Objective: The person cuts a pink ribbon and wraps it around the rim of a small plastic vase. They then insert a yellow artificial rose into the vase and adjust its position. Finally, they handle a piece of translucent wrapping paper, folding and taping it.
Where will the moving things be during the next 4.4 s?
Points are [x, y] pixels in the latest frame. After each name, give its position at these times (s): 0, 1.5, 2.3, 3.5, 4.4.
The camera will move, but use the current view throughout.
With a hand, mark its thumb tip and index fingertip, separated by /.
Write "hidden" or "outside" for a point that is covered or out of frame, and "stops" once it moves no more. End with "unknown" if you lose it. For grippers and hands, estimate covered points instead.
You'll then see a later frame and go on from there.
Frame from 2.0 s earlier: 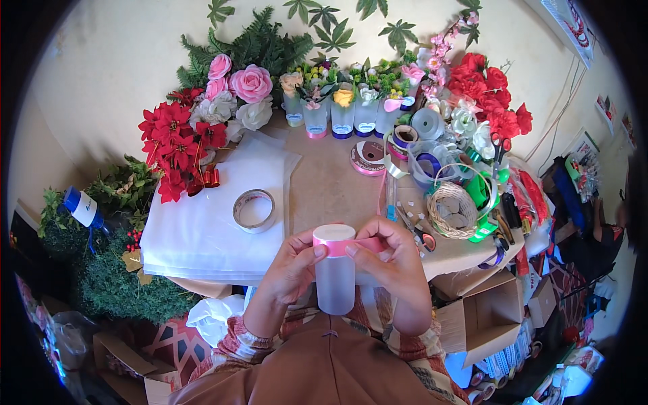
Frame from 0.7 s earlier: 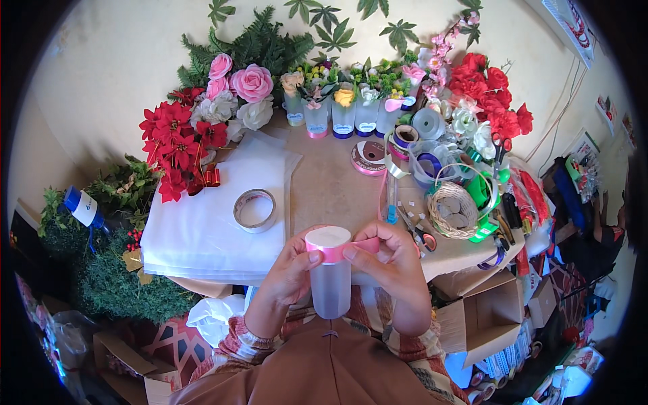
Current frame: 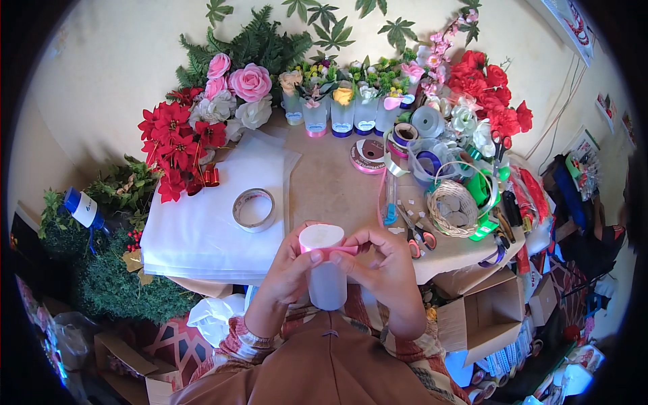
translucent plastic vase: [326, 267] [327, 270] [326, 273] [324, 242] [345, 212]
left hand: [320, 253]/[331, 231] [311, 257]/[331, 228] [301, 255]/[339, 226] [326, 260]/[319, 218] [310, 225]/[340, 235]
right hand: [337, 257]/[342, 250] [347, 254]/[347, 247] [346, 250]/[347, 237] [331, 265]/[335, 223] [342, 258]/[344, 203]

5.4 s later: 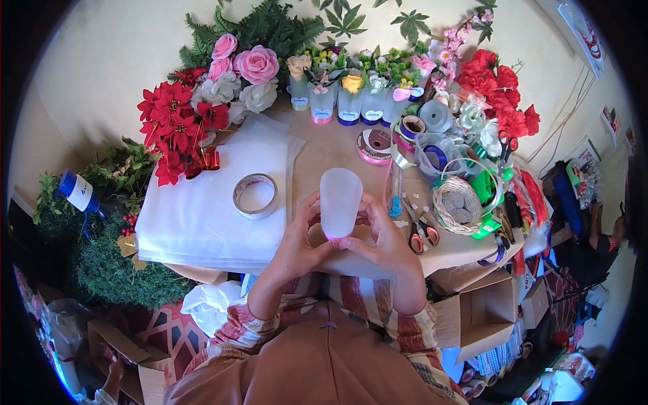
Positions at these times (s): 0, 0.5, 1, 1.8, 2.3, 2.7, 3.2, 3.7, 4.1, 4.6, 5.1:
short pink ribbon strip: [336, 241] [335, 237] [334, 234] [337, 230] stops
yellow artificial rose with stem: hidden hidden hidden [426, 308] [426, 308] [426, 308] [426, 308] [426, 304] [464, 295] [494, 279] [454, 155]
left hand: [342, 241]/[321, 192] [341, 239]/[323, 194] [340, 241]/[319, 195] [335, 241]/[315, 200] [322, 231]/[284, 179] [316, 229]/[270, 179] [318, 229]/[278, 181] [329, 236]/[279, 185] [285, 254]/[232, 217] [415, 304]/[424, 288] [430, 229]/[431, 228]
right hand: [344, 241]/[353, 193] [348, 234]/[353, 197] [469, 201]/[468, 192] [467, 279]/[468, 285] [411, 353]/[413, 350] [393, 364]/[398, 361] [398, 348]/[399, 349] [422, 310]/[423, 307] [463, 300]/[466, 299] [494, 284]/[495, 277] [467, 254]/[463, 243]

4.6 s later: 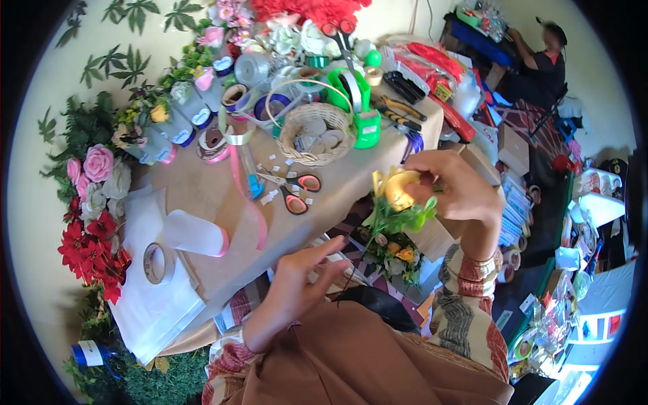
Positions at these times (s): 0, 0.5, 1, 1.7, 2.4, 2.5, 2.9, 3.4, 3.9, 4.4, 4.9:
yellow artificial rose with stem: [398, 191] [189, 132] [158, 148] [180, 183] [277, 236] [186, 200] [157, 193] [160, 192] [160, 197] [161, 194] [146, 190]
left hand: [337, 265]/[336, 242] [249, 207]/[263, 198] [227, 214]/[236, 193] [234, 224]/[242, 217] [251, 251]/[255, 237] [234, 240]/[238, 230] [214, 227]/[227, 225] [220, 229]/[232, 227] [223, 231]/[235, 227] [224, 234]/[237, 228] [215, 235]/[230, 232]
right hand: [414, 188]/[411, 179] [319, 198]/[312, 186] [261, 241]/[257, 241] [260, 240]/[263, 242] [280, 226]/[263, 233] [262, 237]/[254, 241] [253, 254]/[250, 248] [244, 246]/[252, 247] [245, 241]/[256, 247] [244, 243]/[258, 247] [241, 244]/[240, 262]

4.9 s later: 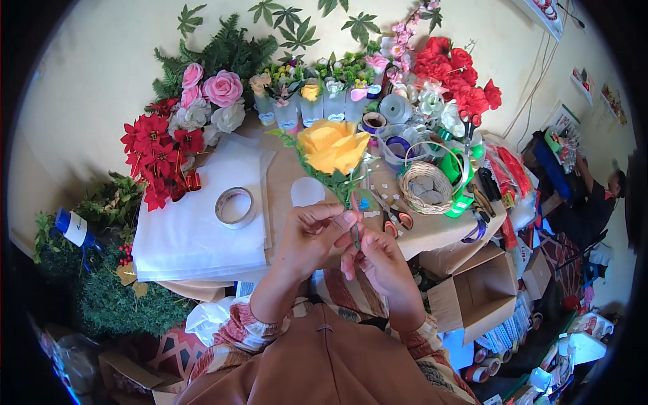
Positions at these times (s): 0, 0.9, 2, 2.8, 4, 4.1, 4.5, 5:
yellow artificial rose with stem: [333, 149] [337, 152] [339, 166] [349, 163] [325, 125] stops
left hand: [352, 215]/[360, 220] [350, 221]/[360, 224] [343, 233]/[351, 237] [339, 223]/[349, 225] [314, 182]/[324, 180] [313, 181]/[323, 179] [309, 184]/[314, 177] [302, 186]/[304, 177]
right hand: [364, 233]/[346, 246] [356, 242]/[343, 258] [390, 235]/[376, 212] [373, 212]/[350, 110] [326, 147]/[309, 111] stops

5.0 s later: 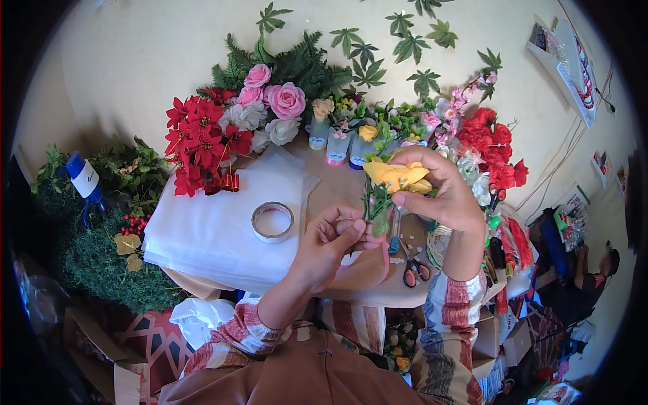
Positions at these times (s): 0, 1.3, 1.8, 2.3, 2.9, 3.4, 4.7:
translucent plastic vase: [349, 259] [349, 259] [351, 235] [345, 266] [342, 268] [342, 264] [341, 250]
yellow artificial rose with stem: [396, 178] [396, 173] [378, 207] [376, 223] [348, 232] [345, 233] [344, 228]
left hand: [359, 224]/[363, 217] [336, 236]/[326, 197] [353, 270]/[332, 222] [338, 293]/[330, 246] [338, 303]/[325, 262] [341, 300]/[327, 258] [344, 280]/[332, 236]
right hand: [395, 200]/[393, 166] [393, 190]/[395, 157] [376, 223]/[378, 192] [379, 239]/[382, 219] [359, 243]/[356, 227] [356, 246]/[355, 231] [366, 244]/[350, 224]

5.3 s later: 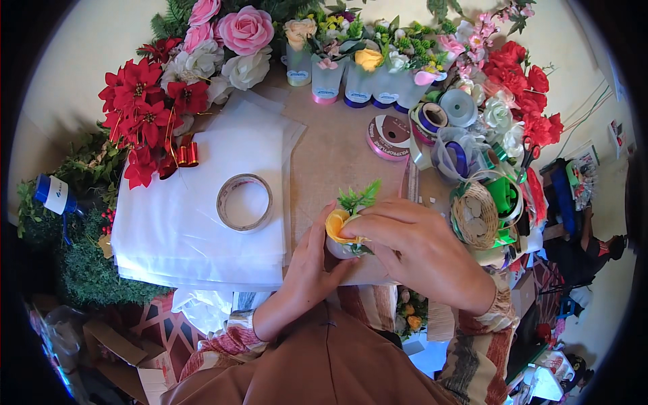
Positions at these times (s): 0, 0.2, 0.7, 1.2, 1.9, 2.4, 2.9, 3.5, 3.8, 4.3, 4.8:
translucent plastic vase: [341, 245] [341, 246] [343, 242] [345, 239] [345, 238] [346, 239] [346, 239] [360, 234] [396, 227] [403, 241] [402, 239]
short pink ribbon strip: hidden hidden hidden hidden hidden hidden hidden [335, 260] [367, 242] [389, 253] [388, 250]
yellow artificial rose with stem: [343, 226] [342, 226] [360, 218] [359, 223] [366, 227] [362, 223] [364, 223] [396, 196] [455, 194] [454, 214] [451, 212]
left hand: [356, 262]/[329, 206] [356, 261]/[330, 206] [354, 256]/[330, 208] [352, 256]/[333, 210] [353, 257]/[335, 210] [353, 257]/[336, 207] [352, 256]/[335, 205] [356, 259]/[330, 203] [370, 277]/[329, 226] [379, 294]/[352, 256] [375, 291]/[350, 271]
right hand: [374, 247]/[356, 228] [372, 248]/[356, 228] [413, 233]/[411, 196] [389, 239]/[389, 228] [407, 225]/[402, 214] [392, 244]/[391, 226] [379, 256]/[388, 235] [410, 223]/[408, 213] [455, 212]/[448, 199] [451, 229]/[444, 218] [449, 228]/[442, 217]

